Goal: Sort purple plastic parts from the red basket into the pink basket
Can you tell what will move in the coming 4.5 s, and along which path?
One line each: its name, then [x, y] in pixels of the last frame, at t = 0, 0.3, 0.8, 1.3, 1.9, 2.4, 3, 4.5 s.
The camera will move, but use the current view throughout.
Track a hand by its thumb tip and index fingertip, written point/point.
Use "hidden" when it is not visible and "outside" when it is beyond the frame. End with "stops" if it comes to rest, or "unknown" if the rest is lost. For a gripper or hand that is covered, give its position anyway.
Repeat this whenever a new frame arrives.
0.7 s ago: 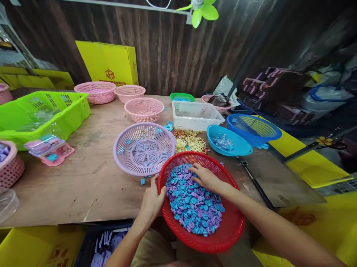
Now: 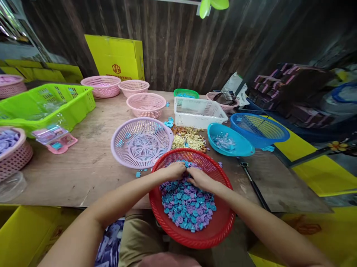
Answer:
left hand: [182, 176]/[183, 175] [183, 176]/[184, 174] [188, 174]/[186, 173] [180, 168]/[184, 171] [189, 172]/[187, 171] [184, 166]/[182, 167] [178, 177]/[179, 175] [184, 156]/[187, 149]
right hand: [189, 179]/[187, 177] [191, 182]/[190, 180] [199, 168]/[202, 172] [190, 180]/[188, 179] [197, 172]/[197, 177] [186, 179]/[185, 176] [187, 179]/[186, 180] [217, 166]/[215, 159]

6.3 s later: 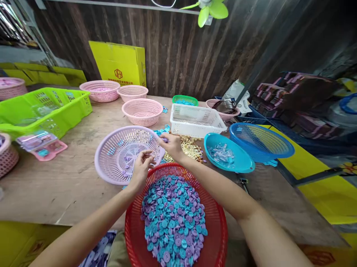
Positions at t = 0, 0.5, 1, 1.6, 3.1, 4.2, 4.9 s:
handful of purple plastic parts: [165, 139] [123, 167] [123, 167] hidden hidden hidden hidden
left hand: [154, 158]/[152, 154] [166, 186]/[170, 186] [167, 195]/[168, 193] [170, 190]/[168, 192] [164, 184]/[163, 189] [160, 189]/[164, 187] [177, 179]/[174, 184]
right hand: [159, 138]/[159, 142] [175, 167]/[172, 172] [178, 200]/[178, 198] [181, 192]/[179, 195] [174, 189]/[174, 190] [182, 183]/[178, 182] [188, 180]/[181, 177]

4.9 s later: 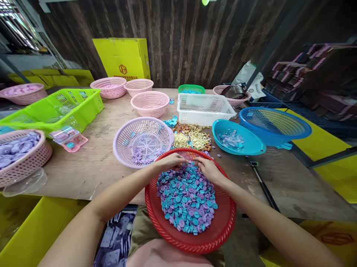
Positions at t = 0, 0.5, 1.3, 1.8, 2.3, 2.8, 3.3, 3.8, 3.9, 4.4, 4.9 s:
handful of purple plastic parts: hidden hidden [199, 169] [178, 154] hidden hidden hidden hidden hidden hidden hidden
handful of purple plastic parts: [181, 166] hidden hidden [163, 154] hidden hidden hidden hidden hidden hidden hidden
left hand: [188, 162]/[185, 167] [183, 169]/[179, 173] [186, 171]/[186, 172] [167, 148]/[167, 151] [173, 161]/[177, 162] [176, 175]/[178, 176] [181, 166]/[185, 169] [182, 174]/[185, 173] [183, 175]/[186, 175] [180, 168]/[181, 166] [179, 174]/[180, 174]
right hand: [198, 164]/[191, 161] [192, 164]/[189, 165] [195, 165]/[195, 166] [175, 150]/[171, 148] [192, 162]/[189, 164] [194, 169]/[195, 170] [194, 169]/[195, 167] [190, 176]/[189, 175] [192, 170]/[192, 172] [188, 178]/[185, 177] [190, 170]/[195, 172]

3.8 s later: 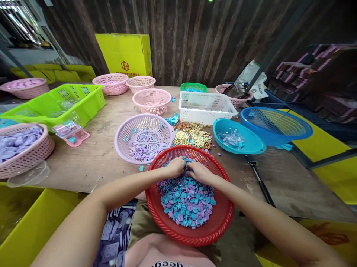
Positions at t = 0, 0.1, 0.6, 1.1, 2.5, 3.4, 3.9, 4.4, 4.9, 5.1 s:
left hand: [182, 171]/[185, 170] [183, 172]/[185, 172] [180, 164]/[181, 163] [179, 170]/[180, 170] [184, 173]/[183, 175] [172, 172]/[174, 173] [170, 207]/[181, 201] [163, 193]/[160, 201] [171, 179]/[173, 182] [164, 184]/[164, 186]
right hand: [189, 173]/[189, 171] [192, 167]/[192, 169] [187, 175]/[184, 174] [190, 167]/[195, 169] [193, 165]/[193, 166] [187, 173]/[181, 174] [199, 188]/[197, 192] [199, 194]/[195, 196] [184, 179]/[181, 179] [180, 179]/[179, 180]

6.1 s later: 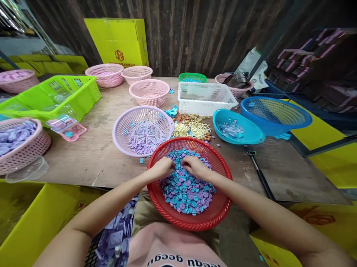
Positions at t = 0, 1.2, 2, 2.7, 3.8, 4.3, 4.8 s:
small purple plastic part: hidden hidden [185, 167] [198, 173] [212, 188] hidden hidden
left hand: [171, 170]/[175, 170] [170, 169]/[174, 171] [191, 168]/[183, 174] [203, 177]/[196, 181] [225, 197]/[211, 192] [206, 193]/[199, 179] [212, 191]/[198, 176]
right hand: [185, 167]/[181, 167] [180, 169]/[177, 170] [187, 167]/[186, 167] [199, 170]/[200, 177] [213, 187]/[210, 188] [253, 228]/[248, 228] [227, 185]/[223, 184]

